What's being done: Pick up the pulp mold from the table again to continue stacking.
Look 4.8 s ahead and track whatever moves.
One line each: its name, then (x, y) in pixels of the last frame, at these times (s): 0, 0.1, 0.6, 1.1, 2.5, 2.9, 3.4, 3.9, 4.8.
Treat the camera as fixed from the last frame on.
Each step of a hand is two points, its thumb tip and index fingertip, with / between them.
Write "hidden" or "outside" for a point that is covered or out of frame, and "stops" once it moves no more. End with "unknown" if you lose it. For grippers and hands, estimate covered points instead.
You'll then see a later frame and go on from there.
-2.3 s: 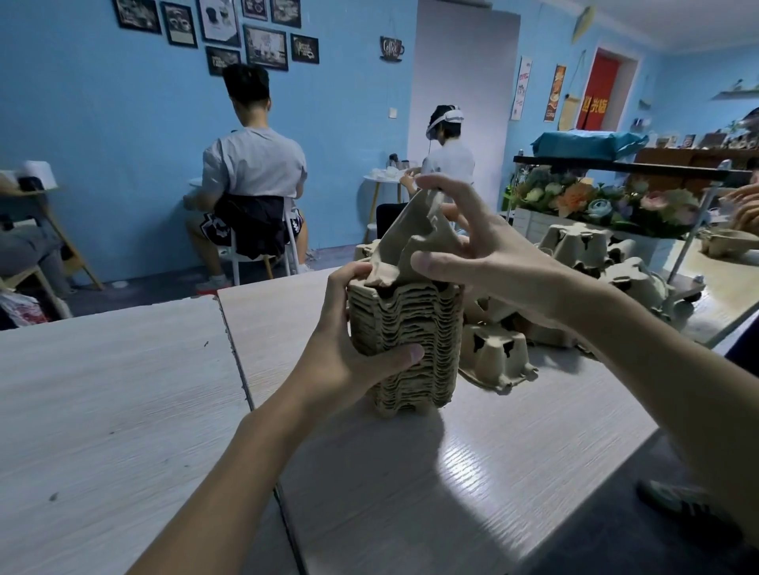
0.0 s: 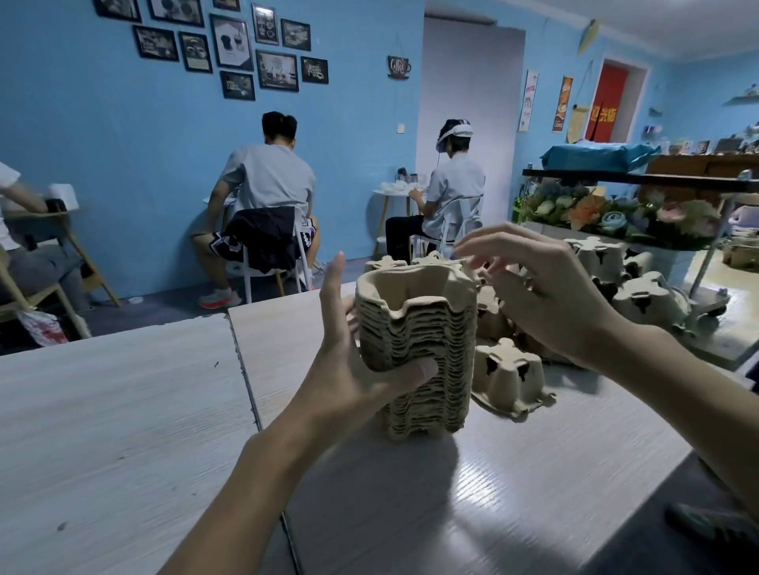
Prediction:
brown pulp cup holder: (509, 377) (509, 377) (503, 377) (497, 365) (419, 255) (416, 285) stops
brown pulp cup holder: hidden hidden (544, 291) (544, 291) (544, 291) (544, 291) (530, 299) (519, 348) (512, 258)
left hand: (445, 369)/(347, 242) (441, 353)/(366, 248) (427, 342)/(396, 291) (425, 343)/(397, 292) (415, 343)/(345, 251) (422, 340)/(388, 269) (420, 341)/(386, 278) (423, 342)/(386, 277) (419, 341)/(384, 271)
right hand: (490, 264)/(453, 255) (479, 273)/(445, 281) (512, 382)/(469, 339) (503, 364)/(487, 310) (442, 261)/(445, 238) (495, 298)/(496, 288) (529, 316)/(530, 292) (505, 346)/(503, 301) (546, 282)/(540, 267)

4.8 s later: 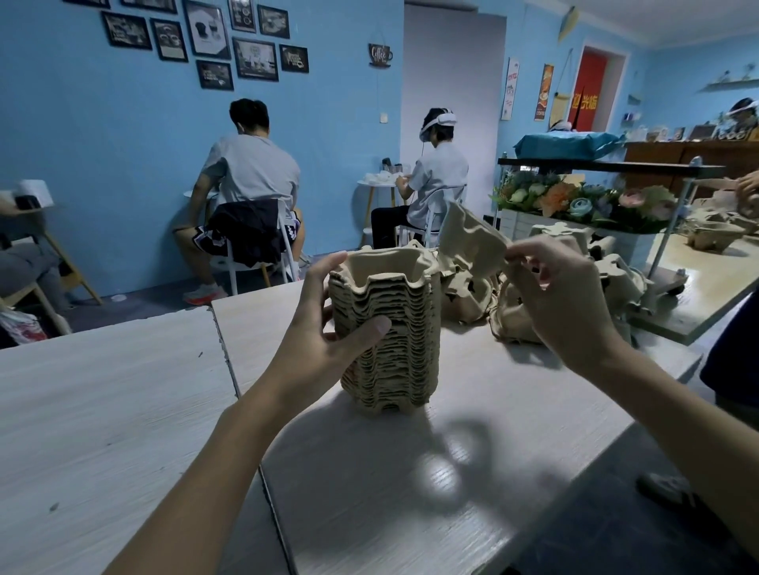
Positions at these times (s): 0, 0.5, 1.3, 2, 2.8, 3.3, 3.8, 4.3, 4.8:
tall stack of nested pulp molds: (387, 333) (388, 332) (304, 307) (306, 305) (306, 306) (307, 305) (307, 307) (305, 305) (319, 309)
brown pulp cup holder: (473, 243) (383, 262) (297, 249) (298, 250) (301, 252) (302, 253) (303, 253) (296, 252) hidden
brown pulp cup holder: hidden hidden (400, 303) (399, 311) (395, 291) (383, 325) (374, 345) (409, 285) (315, 220)
left hand: (386, 322)/(354, 258) (385, 323)/(332, 246) (314, 304)/(265, 233) (306, 302)/(270, 238) (305, 302)/(266, 238) (305, 303)/(268, 241) (305, 302)/(270, 242) (306, 303)/(269, 240) (315, 308)/(261, 235)
right hand: (506, 265)/(501, 251) (442, 270)/(418, 240) (323, 291)/(340, 242) (402, 321)/(381, 288) (400, 296)/(401, 253) (395, 335)/(376, 296) (369, 362)/(354, 297) (401, 294)/(413, 252) (319, 232)/(336, 190)

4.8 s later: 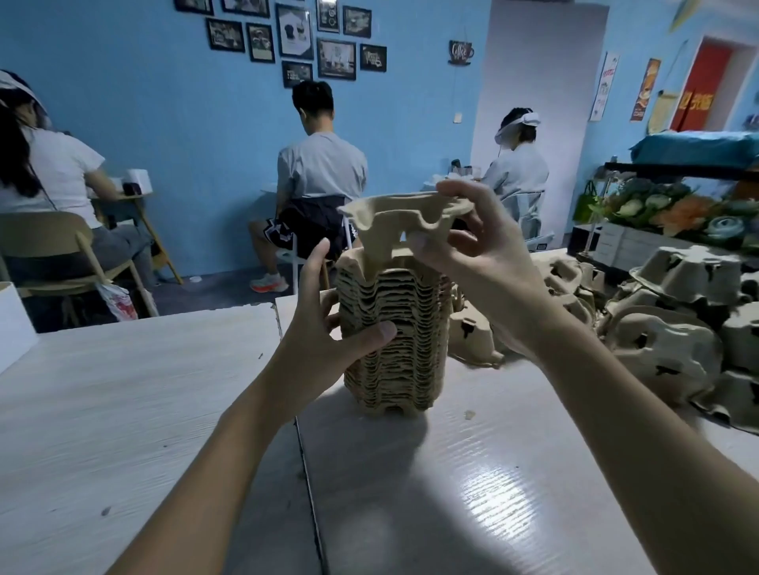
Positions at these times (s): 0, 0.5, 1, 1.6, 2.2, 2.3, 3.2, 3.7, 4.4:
brown pulp cup holder: (404, 228) (395, 264) (396, 265) (395, 265) (395, 265) (395, 264) (396, 266) (395, 264) hidden
brown pulp cup holder: (474, 338) (474, 338) (474, 334) (475, 351) (479, 383) (479, 379) (484, 338) (500, 345) (402, 214)
left hand: (392, 331)/(338, 239) (394, 320)/(363, 243) (394, 320)/(365, 248) (393, 319)/(364, 250) (393, 319)/(363, 251) (392, 320)/(364, 252) (396, 319)/(365, 255) (392, 322)/(364, 255) (395, 322)/(340, 229)
right hand: (409, 244)/(431, 193) (460, 301)/(465, 284) (455, 351)/(462, 317) (460, 338)/(475, 320) (461, 407)/(465, 343) (461, 395)/(469, 341) (479, 355)/(490, 275) (461, 349)/(487, 301) (420, 212)/(453, 187)

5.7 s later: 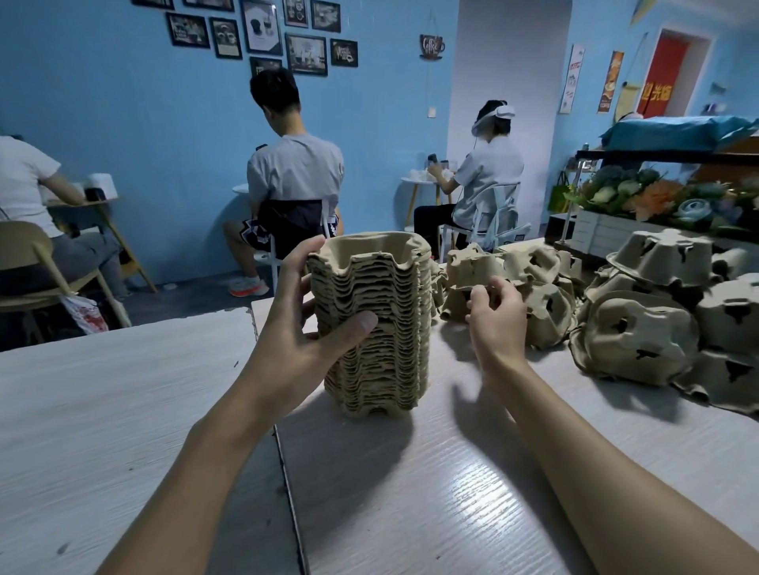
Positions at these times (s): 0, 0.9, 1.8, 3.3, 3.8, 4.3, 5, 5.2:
tall stack of nested pulp molds: (372, 326) (372, 324) (323, 314) (322, 316) (323, 317) (331, 318) (335, 317) (315, 322)
brown pulp cup holder: (477, 272) (372, 213) (318, 244) (317, 246) (317, 246) (324, 245) hidden hidden
brown pulp cup holder: hidden hidden (416, 271) (418, 335) (418, 335) (392, 189) (328, 240) (306, 243)
left hand: (370, 320)/(332, 239) (373, 323)/(324, 233) (327, 311)/(284, 229) (325, 309)/(284, 232) (322, 311)/(284, 233) (332, 311)/(286, 231) (339, 305)/(287, 243) (302, 303)/(286, 262)
right hand: (476, 284)/(487, 275) (436, 220)/(421, 210) (389, 264)/(368, 257) (420, 355)/(429, 331) (440, 339)/(432, 335) (431, 216)/(425, 200) (380, 236)/(376, 225) (350, 264)/(342, 254)

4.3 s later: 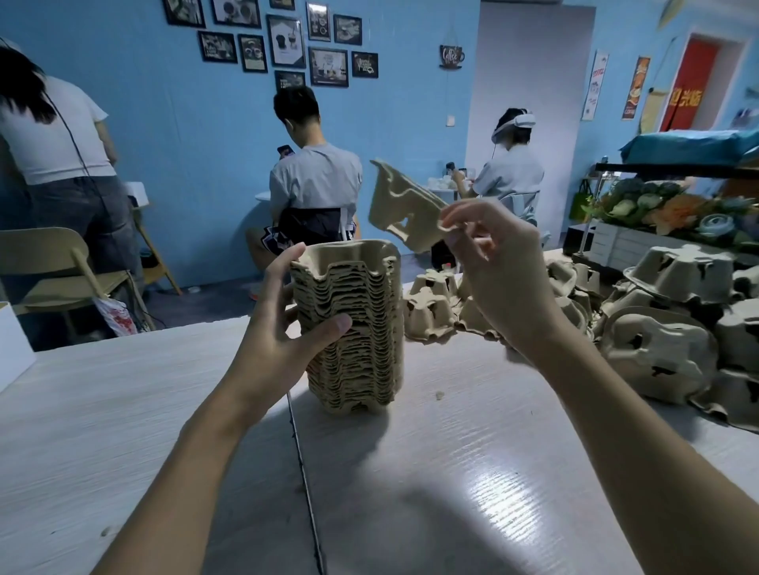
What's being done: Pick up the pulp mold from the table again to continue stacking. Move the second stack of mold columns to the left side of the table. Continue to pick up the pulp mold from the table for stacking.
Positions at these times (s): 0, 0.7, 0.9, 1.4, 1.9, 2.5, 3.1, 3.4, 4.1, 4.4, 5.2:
tall stack of nested pulp molds: (350, 328) (354, 328) (335, 332) outside outside outside outside outside hidden hidden hidden
brown pulp cup holder: (409, 209) (348, 256) (328, 258) outside hidden outside outside outside hidden hidden hidden
left hand: (351, 322)/(310, 246) (357, 316)/(310, 257) (324, 314)/(309, 275) outside unknown
right hand: (446, 234)/(440, 219) (397, 253)/(393, 241) (369, 279)/(361, 268) outside unknown

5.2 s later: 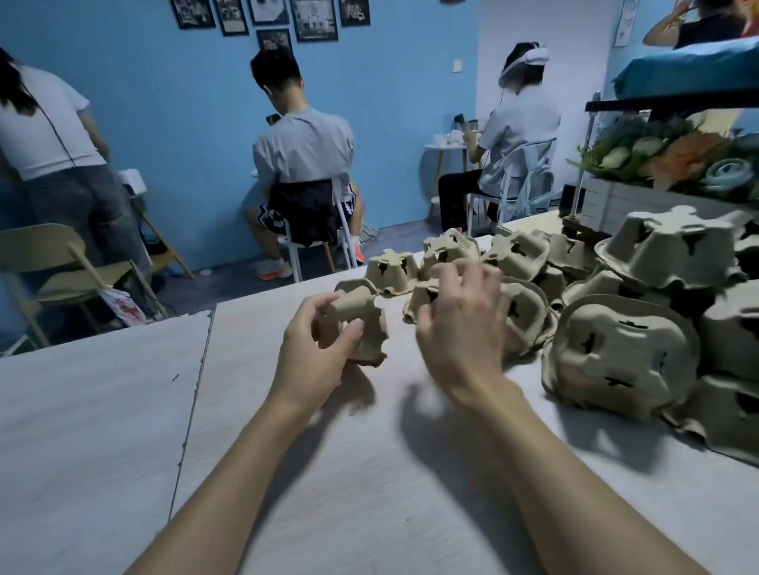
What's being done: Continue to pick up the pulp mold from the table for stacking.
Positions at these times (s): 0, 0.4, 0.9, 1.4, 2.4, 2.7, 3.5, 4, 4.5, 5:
brown pulp cup holder: (353, 324) (345, 371) (318, 397) (308, 412) (325, 429) (326, 430) (317, 421) stops
brown pulp cup holder: (519, 318) (476, 310) (411, 304) (407, 341) (333, 368) (335, 365) (334, 388) stops
brown pulp cup holder: (423, 302) (423, 302) (423, 302) (423, 302) (423, 302) (423, 302) (423, 304) (424, 313) (413, 324) (404, 312)
left hand: (360, 320)/(346, 297) (358, 386)/(325, 307) (332, 439)/(295, 373) (326, 460)/(296, 353) (333, 452)/(273, 338) (331, 452)/(290, 343) (326, 443)/(300, 353) (331, 437)/(305, 357) (325, 444)/(307, 361) (328, 442)/(297, 352)
right hand: (436, 304)/(435, 279) (496, 323)/(479, 276) (407, 326)/(433, 263) (376, 359)/(393, 309) (339, 364)/(343, 328) (345, 355)/(351, 319) (401, 311)/(403, 292) (410, 305)/(414, 277) (416, 345)/(418, 264) (382, 324)/(413, 296)

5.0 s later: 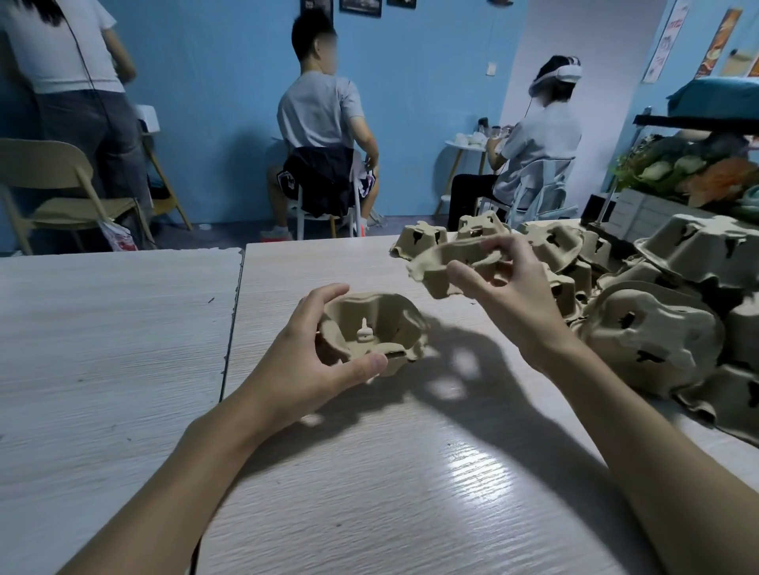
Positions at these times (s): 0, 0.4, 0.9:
brown pulp cup holder: (457, 266) (378, 286) (368, 326)
left hand: (384, 363)/(354, 283) (385, 368)/(337, 270) (386, 362)/(353, 286)
right hand: (445, 268)/(470, 251) (402, 302)/(406, 271) (397, 320)/(391, 286)

